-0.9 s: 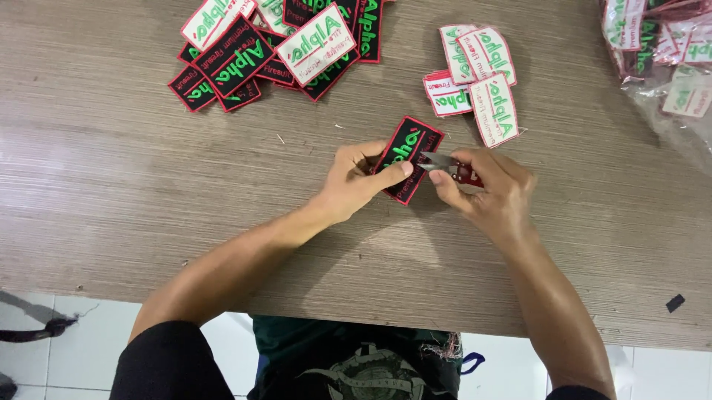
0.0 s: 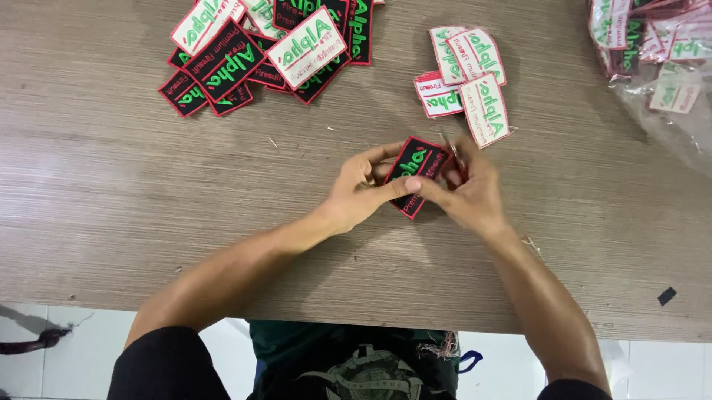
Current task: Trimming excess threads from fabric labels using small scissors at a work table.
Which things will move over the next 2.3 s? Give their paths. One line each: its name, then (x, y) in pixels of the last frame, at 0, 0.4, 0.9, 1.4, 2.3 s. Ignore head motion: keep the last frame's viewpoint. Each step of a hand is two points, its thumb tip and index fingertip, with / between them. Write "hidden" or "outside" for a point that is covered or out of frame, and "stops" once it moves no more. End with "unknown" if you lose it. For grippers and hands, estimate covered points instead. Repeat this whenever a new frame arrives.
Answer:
black Alpha fabric label with red border and white back: (415, 178) (424, 192) (432, 169) (442, 165) (415, 199)
small red thread snips: (456, 160) (471, 159) (482, 155) (499, 144) (465, 185)
left hand: (418, 183)/(413, 147) (424, 201)/(426, 179) (427, 222)/(430, 187) (424, 222)/(421, 204) (421, 190)/(409, 194)
right hand: (401, 179)/(431, 152) (434, 139)/(441, 150) (457, 141)/(459, 150) (476, 135)/(470, 148) (430, 174)/(432, 174)

